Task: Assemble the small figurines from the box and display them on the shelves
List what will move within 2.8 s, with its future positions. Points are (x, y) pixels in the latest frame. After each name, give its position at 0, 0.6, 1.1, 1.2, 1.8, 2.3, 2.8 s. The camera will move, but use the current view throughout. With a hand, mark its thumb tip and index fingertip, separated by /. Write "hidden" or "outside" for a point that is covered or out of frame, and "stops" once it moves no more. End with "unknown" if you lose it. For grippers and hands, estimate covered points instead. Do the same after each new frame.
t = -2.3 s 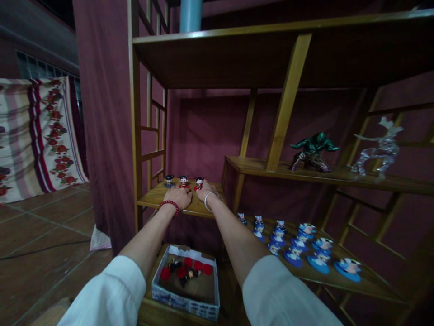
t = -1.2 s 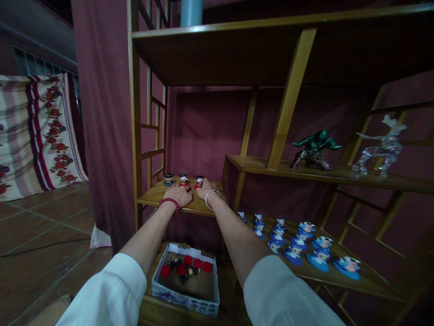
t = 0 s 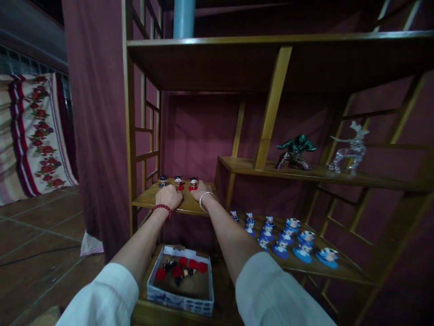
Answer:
left hand: (179, 191)/(178, 192) (177, 196)/(177, 196) (182, 208)/(185, 205) (183, 212)/(186, 205) (185, 234)/(183, 214) (178, 265)/(182, 253) (177, 301)/(181, 301)
right hand: (192, 191)/(197, 186) (199, 196)/(200, 189) (197, 199)/(193, 194) (195, 202)/(189, 198) (188, 236)/(180, 226) (185, 264)/(177, 258) (189, 299)/(182, 294)

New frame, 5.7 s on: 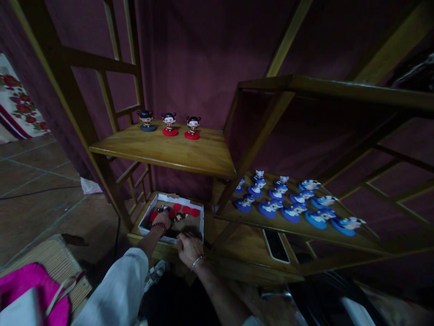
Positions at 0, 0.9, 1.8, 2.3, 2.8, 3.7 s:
small black-haired doll figurine: (163, 209) hidden (165, 211) (166, 209) (169, 212) (176, 218)
left hand: (169, 219)/(168, 216) (163, 218)/(163, 212) (166, 217)/(164, 218) (163, 213)/(167, 206) (164, 217)/(166, 210) (175, 219)/(174, 216)
right hand: (181, 242)/(177, 241) (181, 242)/(177, 241) (181, 243)/(177, 241) (181, 243)/(177, 241) (180, 238)/(176, 240) (183, 230)/(180, 223)

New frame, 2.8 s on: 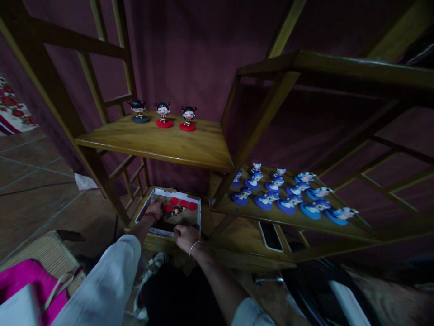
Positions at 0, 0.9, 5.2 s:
small black-haired doll figurine: (166, 206) (173, 212) (182, 217)
round red figurine base: (150, 211) (150, 211) (167, 214)
left hand: (161, 211)/(164, 204) (172, 213)/(171, 210) (169, 216)/(168, 211)
right hand: (177, 231)/(173, 233) (181, 223)/(177, 216) (179, 216)/(181, 212)

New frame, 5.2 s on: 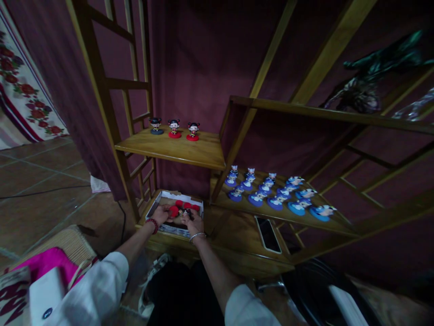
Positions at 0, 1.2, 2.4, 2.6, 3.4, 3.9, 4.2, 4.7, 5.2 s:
small black-haired doll figurine: (186, 214) (188, 209) (190, 212) (188, 212) (180, 212) (182, 215) (181, 217) (181, 221) (183, 218)
round red figurine base: (174, 211) (174, 211) (177, 218) (176, 218) (172, 218) (175, 222) (175, 224) (175, 229) (176, 228)
left hand: (175, 212)/(175, 208) (171, 216)/(177, 203) (172, 224)/(177, 204) (170, 224)/(176, 204) (167, 220)/(173, 206) (170, 224)/(176, 210) (170, 224)/(174, 211) (169, 228)/(174, 215) (174, 234)/(175, 215)
right hand: (184, 213)/(186, 210) (188, 210)/(188, 203) (186, 218)/(187, 202) (185, 219)/(183, 204) (181, 219)/(172, 208) (182, 223)/(175, 213) (180, 223)/(172, 214) (180, 227)/(171, 219) (182, 226)/(174, 220)

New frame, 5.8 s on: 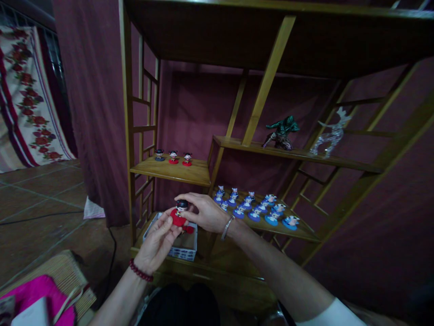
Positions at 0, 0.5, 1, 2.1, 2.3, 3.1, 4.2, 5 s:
small black-haired doll figurine: (181, 207) (178, 207) (172, 203) (169, 187) (169, 184) (180, 168) (193, 164) (192, 165)
round red figurine base: (178, 218) (176, 219) (172, 215) (169, 197) (169, 194) (180, 177) (192, 169) (192, 171)
left hand: (174, 218)/(177, 208) (171, 217)/(176, 211) (167, 214)/(170, 207) (163, 198)/(165, 190) (165, 195)/(165, 187) (176, 180)/(176, 173) (185, 172)/(192, 171) (187, 173)/(191, 171)
right hand: (183, 214)/(174, 202) (181, 215)/(173, 198) (175, 215)/(174, 192) (166, 205)/(165, 190) (166, 200)/(166, 186) (176, 183)/(178, 172) (191, 172)/(198, 168) (196, 166)/(197, 164)

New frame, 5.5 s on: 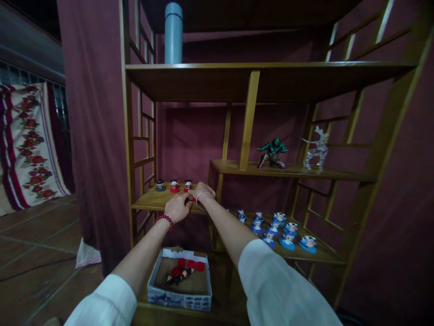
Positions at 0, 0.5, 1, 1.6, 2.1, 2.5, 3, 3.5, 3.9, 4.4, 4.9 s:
small black-haired doll figurine: (191, 197) (191, 192) (194, 189) (196, 196) (196, 207) (192, 216) (194, 221) (194, 221) (194, 222) (193, 223) (191, 226)
round red figurine base: (189, 199) (189, 197) (187, 197) (189, 210) (187, 219) (184, 226) (184, 233) stops
left hand: (190, 203)/(192, 200) (197, 202)/(190, 195) (192, 201)/(186, 188) (194, 213)/(184, 198) (192, 225)/(181, 208) (187, 232)/(177, 213) (188, 243)/(179, 220) stops
right hand: (188, 193)/(195, 192) (194, 187)/(194, 189) (195, 186)/(197, 184) (196, 197)/(201, 192) (196, 210)/(199, 200) (190, 221)/(196, 210) (191, 230)/(197, 214) (192, 231)/(194, 213) (191, 232)/(192, 214) (190, 234)/(191, 215) (188, 236)/(188, 217)

